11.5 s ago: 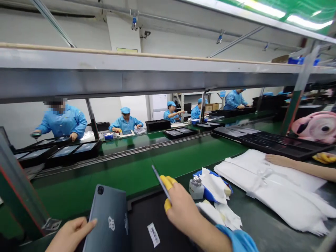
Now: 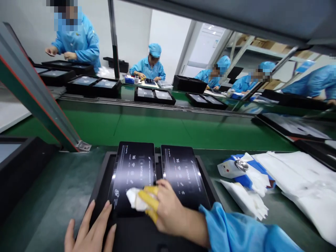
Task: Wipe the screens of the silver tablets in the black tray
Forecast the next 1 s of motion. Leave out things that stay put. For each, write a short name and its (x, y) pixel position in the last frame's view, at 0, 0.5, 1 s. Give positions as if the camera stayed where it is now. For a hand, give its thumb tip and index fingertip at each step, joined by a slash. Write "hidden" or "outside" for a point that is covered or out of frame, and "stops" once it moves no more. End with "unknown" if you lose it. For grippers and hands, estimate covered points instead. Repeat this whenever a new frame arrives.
white wiping cloth: (136, 199) (123, 144) (114, 166)
right hand: (147, 208)/(137, 192) (125, 147)/(125, 139) (119, 178)/(115, 166)

